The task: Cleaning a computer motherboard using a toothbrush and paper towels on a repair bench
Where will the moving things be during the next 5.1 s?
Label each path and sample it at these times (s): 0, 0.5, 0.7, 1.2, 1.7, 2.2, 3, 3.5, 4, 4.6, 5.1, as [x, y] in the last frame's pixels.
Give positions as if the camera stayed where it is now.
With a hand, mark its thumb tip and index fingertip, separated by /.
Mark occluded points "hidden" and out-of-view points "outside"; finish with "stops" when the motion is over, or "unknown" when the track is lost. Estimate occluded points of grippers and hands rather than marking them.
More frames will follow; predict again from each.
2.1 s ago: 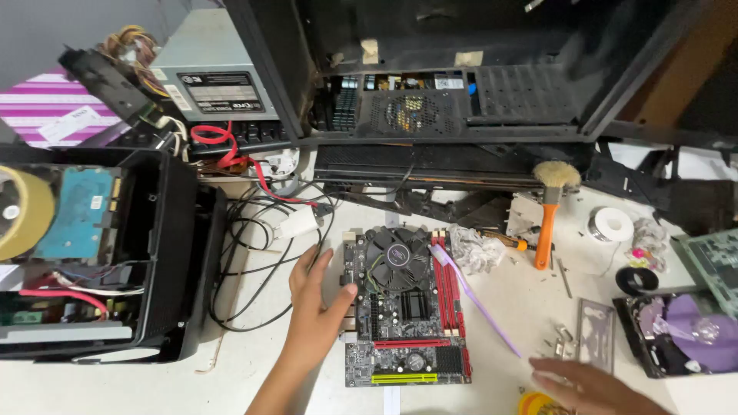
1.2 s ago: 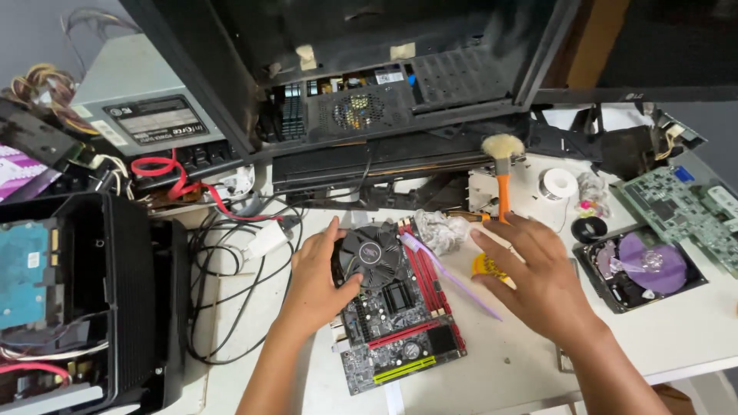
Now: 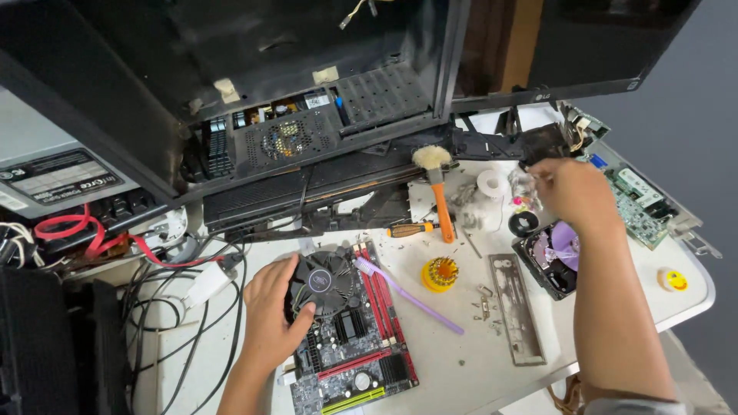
small crumpled dirty tissue: [522, 183] [514, 190] [464, 231] [459, 249] stops
bunch of white paper towels: hidden hidden hidden hidden hidden [500, 181] [276, 294] [299, 288] [268, 323] [431, 187] [502, 183]
single white paper towel: hidden hidden hidden hidden hidden hidden hidden hidden hidden [287, 271] [263, 254]
left hand: [309, 304]/[296, 257] [308, 304]/[297, 258] [309, 302]/[296, 259] [309, 300]/[296, 259] [310, 301]/[295, 260] [312, 298]/[296, 258] [299, 310]/[281, 268] [294, 300]/[296, 277] [262, 309]/[265, 306] [215, 297]/[210, 293] [228, 320]/[203, 290]
right hand: [551, 181]/[531, 174] [518, 189]/[508, 182] [514, 175]/[515, 162] [484, 169]/[485, 169] [480, 162]/[491, 196] [517, 197]/[508, 172] [316, 379]/[269, 366] [309, 277]/[304, 254] [292, 345]/[253, 308] [445, 190]/[448, 160] [444, 243]/[472, 155]

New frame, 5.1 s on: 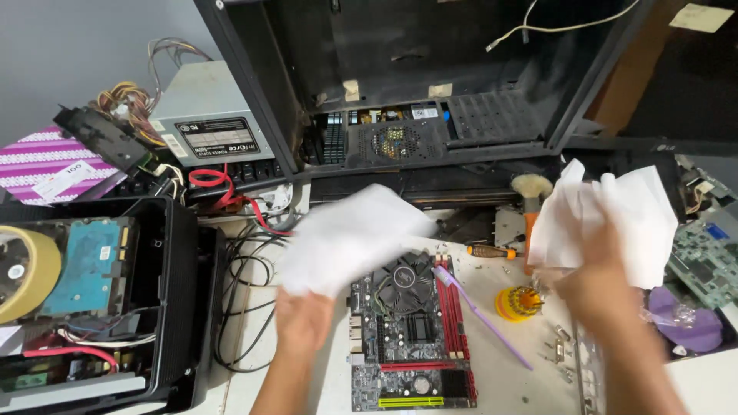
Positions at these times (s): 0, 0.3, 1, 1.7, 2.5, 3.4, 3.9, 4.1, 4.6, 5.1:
single white paper towel: [352, 240] [397, 332] [475, 161] [406, 187] [415, 234] [395, 271] [388, 267] [396, 251] [385, 250] [387, 248]
left hand: [312, 290]/[295, 259] [369, 365]/[389, 335] [346, 272]/[353, 256] [338, 266]/[345, 255] [363, 280]/[365, 253] [385, 298]/[363, 240] [379, 297]/[357, 238] [387, 302]/[359, 240] stops
right hand: [537, 269]/[586, 189] [413, 343]/[399, 313] [483, 192]/[478, 185] [398, 222]/[389, 197] [458, 258]/[429, 251] [399, 363]/[386, 294] [393, 368]/[380, 291] [389, 341]/[391, 268] [382, 322]/[386, 262] [372, 342]/[376, 272]

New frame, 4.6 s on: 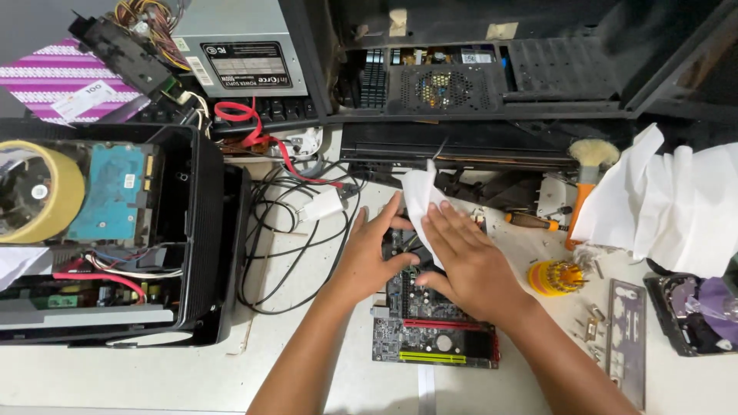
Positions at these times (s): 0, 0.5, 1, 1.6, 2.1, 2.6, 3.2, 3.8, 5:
single white paper towel: [424, 207] [427, 206] [425, 217] [437, 228] [434, 217] [442, 209] [434, 212] [443, 207] [483, 273]
left hand: [421, 260]/[396, 193] [420, 266]/[395, 195] [417, 253]/[404, 195] [420, 256]/[401, 195] [417, 257]/[405, 196] [423, 255]/[408, 197] [422, 255]/[404, 197] [423, 257]/[405, 202] [431, 269]/[439, 235]
right hand: [413, 282]/[423, 220] [402, 301]/[413, 230] [401, 313]/[412, 237] [419, 314]/[429, 246] [416, 305]/[422, 236] [418, 284]/[430, 224] [412, 299]/[422, 230] [413, 285]/[428, 215] [478, 254]/[481, 220]

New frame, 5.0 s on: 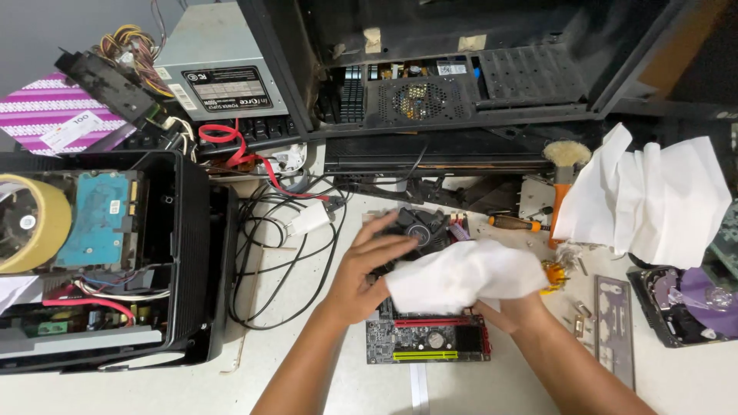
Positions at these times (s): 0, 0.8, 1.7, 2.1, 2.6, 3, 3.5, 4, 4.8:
single white paper towel: [464, 277] [437, 226] [448, 252] [446, 253] [460, 267] [447, 268] [451, 289] [470, 274] [454, 277]
left hand: [412, 276]/[417, 242] [378, 251]/[377, 233] [411, 263]/[414, 246] [411, 270]/[406, 268] [419, 283]/[413, 267] [420, 286]/[416, 266] [415, 279]/[404, 257] [426, 294]/[414, 272] [424, 285]/[417, 269]
right hand: [458, 259]/[459, 224] [479, 239]/[453, 227] [458, 264]/[440, 252] [458, 267]/[438, 253] [474, 279]/[459, 261] [459, 282]/[443, 256] [462, 295]/[445, 270] [492, 276]/[475, 255] [467, 278]/[451, 256]

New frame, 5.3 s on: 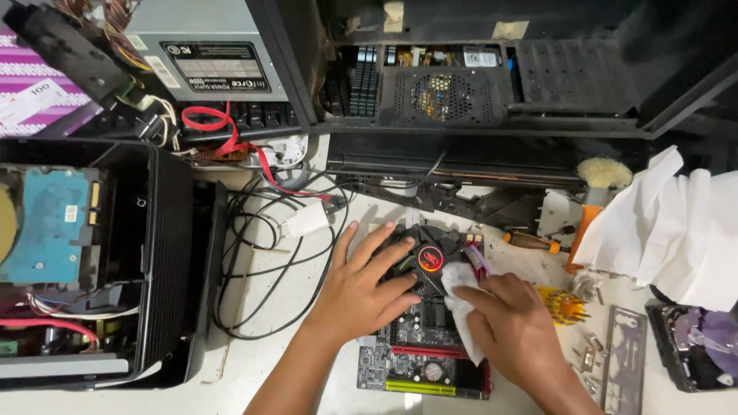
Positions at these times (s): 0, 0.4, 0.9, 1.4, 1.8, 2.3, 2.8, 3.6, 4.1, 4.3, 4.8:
purple toothbrush: [479, 261] [479, 261] [479, 261] [479, 261] [479, 261] [495, 294] [516, 311] [435, 288] [433, 304] [430, 293] [417, 367]
single white paper towel: [462, 302] [480, 308] [523, 293] [489, 278] [415, 315] [397, 277] [377, 254] [396, 267] [418, 281] [412, 276] [357, 230]
left hand: [422, 297]/[411, 282] [423, 294]/[410, 281] [408, 284]/[411, 273] [413, 291]/[413, 263] [429, 326]/[432, 275] [360, 278]/[388, 251] [360, 250]/[359, 232] [355, 274]/[373, 236] [396, 286]/[406, 264] [399, 281]/[404, 258] [349, 243]/[346, 210]
right hand: [478, 306]/[459, 288] [509, 309]/[489, 297] [567, 305]/[543, 309] [531, 297]/[505, 282] [444, 324]/[427, 334] [511, 356]/[510, 327] [534, 353]/[533, 330] [471, 327]/[449, 293] [449, 348]/[436, 299] [461, 335]/[439, 305] [455, 397]/[423, 371]

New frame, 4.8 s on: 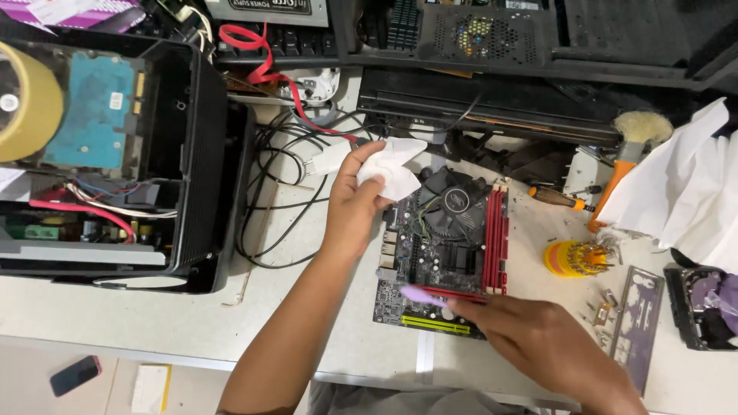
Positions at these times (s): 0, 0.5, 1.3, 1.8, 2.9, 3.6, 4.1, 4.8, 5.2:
purple toothbrush: [444, 302] [466, 301] [459, 297] [521, 301] [515, 287] [528, 287] [501, 293] [572, 304] [552, 299]
single white paper towel: [391, 167] [399, 181] [408, 191] [422, 192] [422, 189] [426, 193] stops
left hand: [383, 180]/[382, 147] [386, 183]/[391, 174] [394, 181]/[404, 170] [409, 184]/[419, 181] [408, 184]/[418, 180] [411, 188]/[420, 183] stops
right hand: [481, 330]/[451, 304] [515, 328]/[479, 302] [501, 328]/[468, 300] [562, 339]/[533, 312] [557, 322]/[524, 299] [582, 303]/[545, 291] [558, 317]/[514, 297] [625, 340]/[588, 314] [598, 333]/[565, 305]

